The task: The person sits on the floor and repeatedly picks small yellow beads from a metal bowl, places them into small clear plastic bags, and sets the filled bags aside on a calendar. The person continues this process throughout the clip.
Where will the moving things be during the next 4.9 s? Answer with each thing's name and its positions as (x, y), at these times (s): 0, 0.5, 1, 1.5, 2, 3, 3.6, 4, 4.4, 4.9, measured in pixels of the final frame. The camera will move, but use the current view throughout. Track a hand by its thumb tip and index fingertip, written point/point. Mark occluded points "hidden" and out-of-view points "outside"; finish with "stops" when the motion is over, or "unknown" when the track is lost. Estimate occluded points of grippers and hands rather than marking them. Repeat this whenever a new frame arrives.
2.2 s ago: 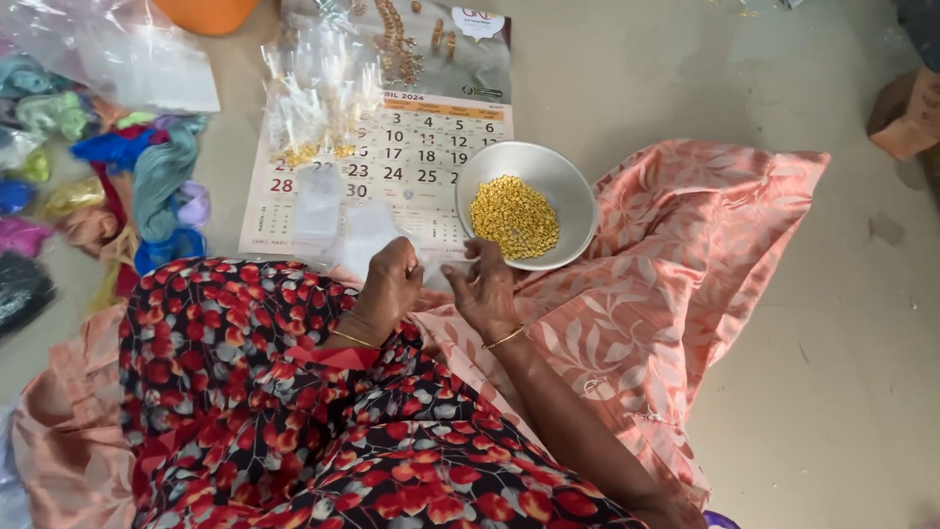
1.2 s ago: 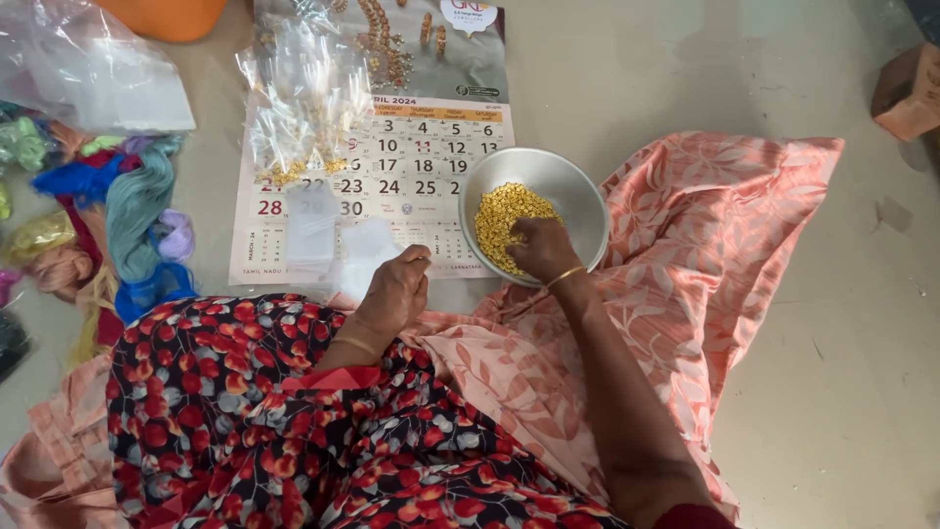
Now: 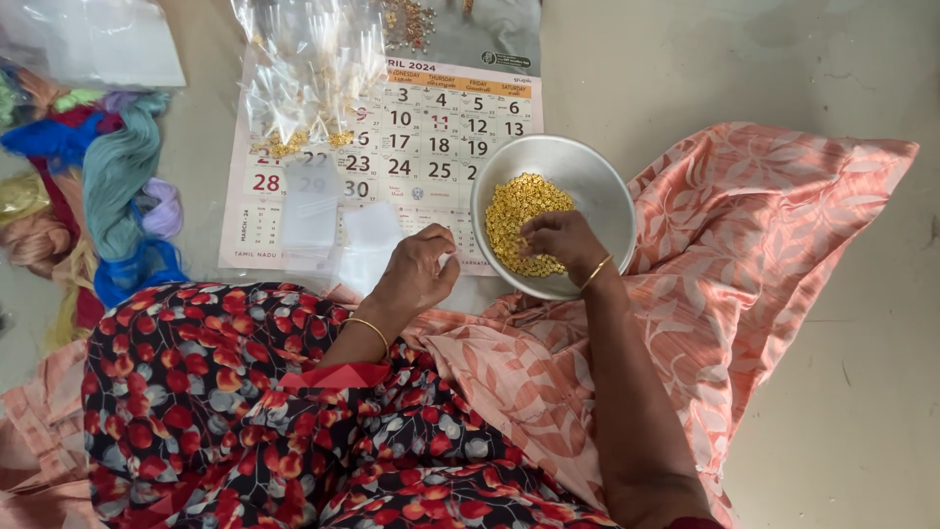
small clear plastic bag: (445, 260) (452, 263) (456, 264) (460, 267) (461, 268) (349, 244) (358, 166) (402, 97) (388, 111) (388, 111)
pinch of yellow beads: hidden (535, 237) (471, 253) (461, 262) (425, 260) (350, 254) (357, 169) (403, 103) (390, 124) (390, 124)
left hand: (453, 259)/(454, 253) (455, 262)/(449, 256) (455, 267)/(456, 256) (456, 268)/(458, 256) (465, 264)/(459, 257) (393, 231)/(379, 235) (368, 186)/(350, 206) (362, 165)/(346, 195) (285, 139)/(299, 152) (196, 148)/(222, 154)
right hand: (528, 240)/(522, 236) (552, 229)/(538, 224) (496, 249)/(477, 231) (481, 245)/(475, 235) (517, 225)/(523, 211) (414, 233)/(411, 228) (423, 163)/(418, 161) (442, 96)/(441, 95) (439, 106)/(443, 88) (360, 216)/(363, 181)

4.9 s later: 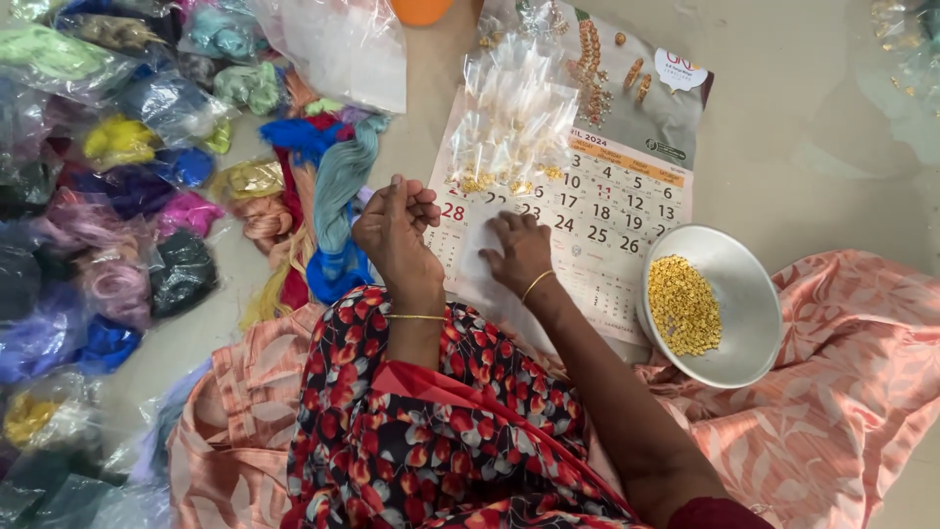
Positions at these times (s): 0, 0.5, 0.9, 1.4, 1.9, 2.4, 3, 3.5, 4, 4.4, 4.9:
small clear plastic bag: hidden hidden (534, 274) (556, 306) (541, 294) (555, 334) (561, 337) (549, 346) (572, 342) (570, 341) (563, 346)
left hand: (394, 179)/(413, 187) (401, 183)/(418, 190) (417, 183)/(433, 193) (546, 283)/(536, 284) (530, 288)/(526, 292) (554, 330)/(545, 337) (540, 330)/(542, 333) (544, 322)/(542, 330) (561, 337)/(563, 336) (552, 332)/(556, 333) (572, 338)/(555, 330)
right hand: (484, 256)/(493, 223) (558, 258)/(563, 238) (550, 277)/(552, 274) (576, 313)/(570, 315) (566, 339)/(573, 337) (570, 351)/(566, 327) (567, 331)/(577, 310) (576, 355)/(567, 331) (588, 326)/(585, 341) (592, 335)/(587, 353) (574, 333)/(586, 353)

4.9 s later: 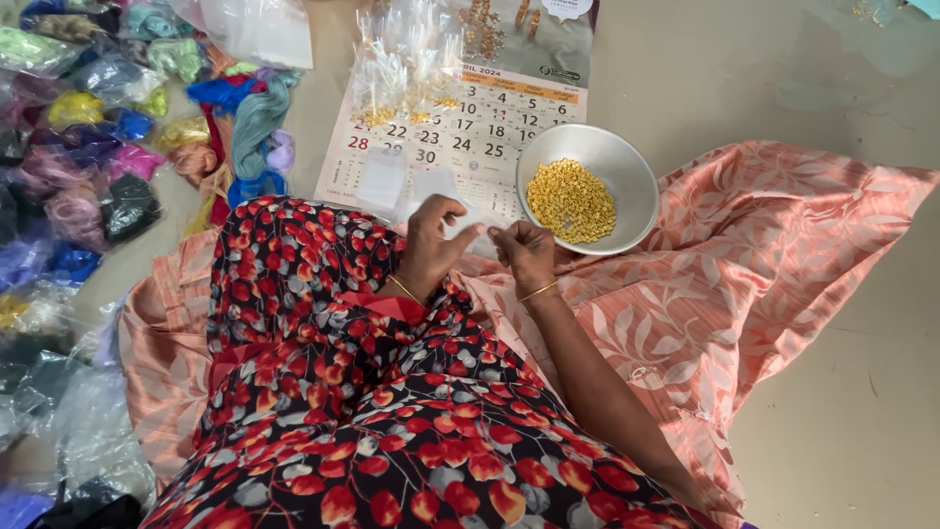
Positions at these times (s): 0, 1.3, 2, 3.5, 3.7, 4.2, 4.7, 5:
left hand: (479, 225)/(464, 220) (468, 222)/(473, 227) (467, 229)/(473, 234) (472, 221)/(472, 232) (471, 214)/(468, 231) (479, 216)/(472, 219) (456, 216)/(464, 213) (466, 202)/(476, 198)
right hand: (492, 230)/(503, 247) (499, 237)/(499, 216) (498, 231)/(499, 211) (467, 247)/(477, 231) (490, 236)/(488, 237) (485, 242)/(496, 244) (501, 230)/(505, 222) (549, 231)/(554, 207)

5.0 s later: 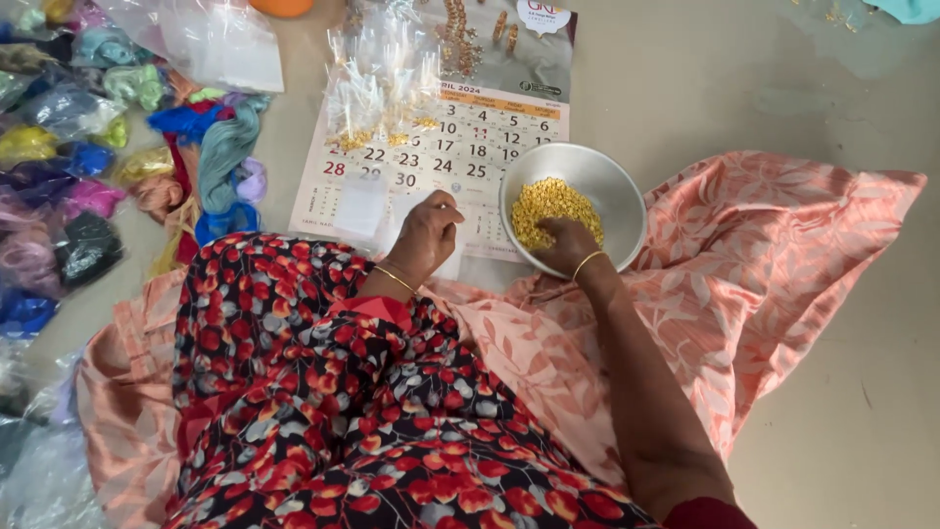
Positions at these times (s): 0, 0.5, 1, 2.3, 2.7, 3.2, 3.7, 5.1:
small clear plastic bag: (449, 245) (453, 225) (475, 209) (583, 212) (573, 205) (551, 215) (501, 219) (405, 97)
pinch of yellow beads: hidden hidden (568, 214) (586, 214) (574, 214) (557, 217) (498, 228) (404, 107)
left hand: (448, 224)/(457, 220) (458, 223)/(465, 221) (469, 216)/(478, 210) (552, 205)/(555, 200) (541, 205)/(550, 195) (526, 194)/(523, 191) (500, 210)/(506, 207) (283, 81)/(291, 82)
right hand: (533, 246)/(537, 222) (537, 239)/(535, 234) (568, 212)/(559, 212) (591, 204)/(596, 186) (557, 227)/(554, 215) (547, 215)/(542, 211) (505, 232)/(503, 227) (445, 128)/(461, 112)

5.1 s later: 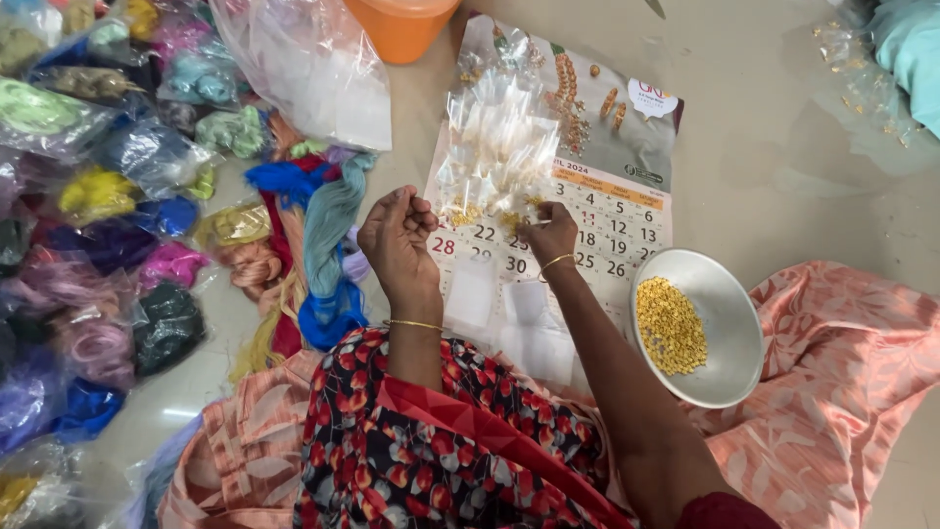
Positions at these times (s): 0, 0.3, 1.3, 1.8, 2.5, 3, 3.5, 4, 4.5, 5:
small clear plastic bag: (513, 210) (505, 241) stops
small clear plastic bag: hidden hidden hidden (554, 370) (544, 388) (552, 382) (549, 382) (555, 386) (557, 390) (563, 394)
pinch of yellow beads: (511, 220) (504, 253) stops
left hand: (399, 193)/(407, 193) (405, 202)/(412, 202) (481, 294)/(465, 292) (437, 278)/(441, 280) (538, 371)/(532, 343) (540, 382)/(540, 359) (543, 372)/(538, 348) (536, 377)/(533, 354) (545, 383)/(540, 359) (542, 383)/(542, 357)
right hand: (521, 225)/(537, 209) (531, 287)/(536, 262) (571, 390)/(580, 358) (565, 381)/(570, 367) (575, 391)/(582, 393) (566, 400)/(564, 401) (554, 393)/(566, 405) (572, 392)/(564, 403) (571, 391)/(582, 407) (594, 393)/(597, 406)

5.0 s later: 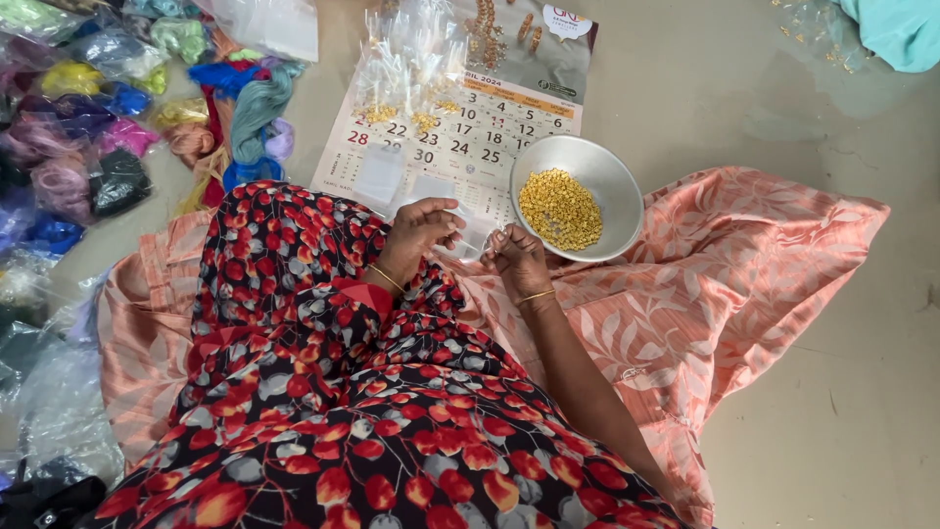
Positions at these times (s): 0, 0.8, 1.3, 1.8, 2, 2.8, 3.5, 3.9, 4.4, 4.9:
small clear plastic bag: (472, 235) (467, 244) (470, 242) (456, 232) (457, 233) (522, 209) (546, 219) (549, 220) (556, 209) (545, 205)
pinch of yellow beads: hidden hidden hidden hidden hidden (560, 227) (579, 209) (575, 209) (557, 215) (550, 214)
left hand: (452, 223)/(457, 205) (460, 223)/(469, 224) (462, 229)/(452, 231) (449, 244)/(458, 239) (450, 245)/(449, 245) (513, 203)/(526, 203) (535, 219)/(537, 212) (541, 221)/(539, 214) (565, 187)/(552, 203) (544, 197)/(541, 194)
right hand: (498, 234)/(501, 245) (493, 237)/(489, 246) (458, 259)/(481, 223) (527, 225)/(525, 215) (547, 239)/(545, 214) (570, 217)/(560, 214) (590, 204)/(588, 190) (579, 202)/(591, 189) (563, 227)/(563, 213) (559, 224)/(558, 212)

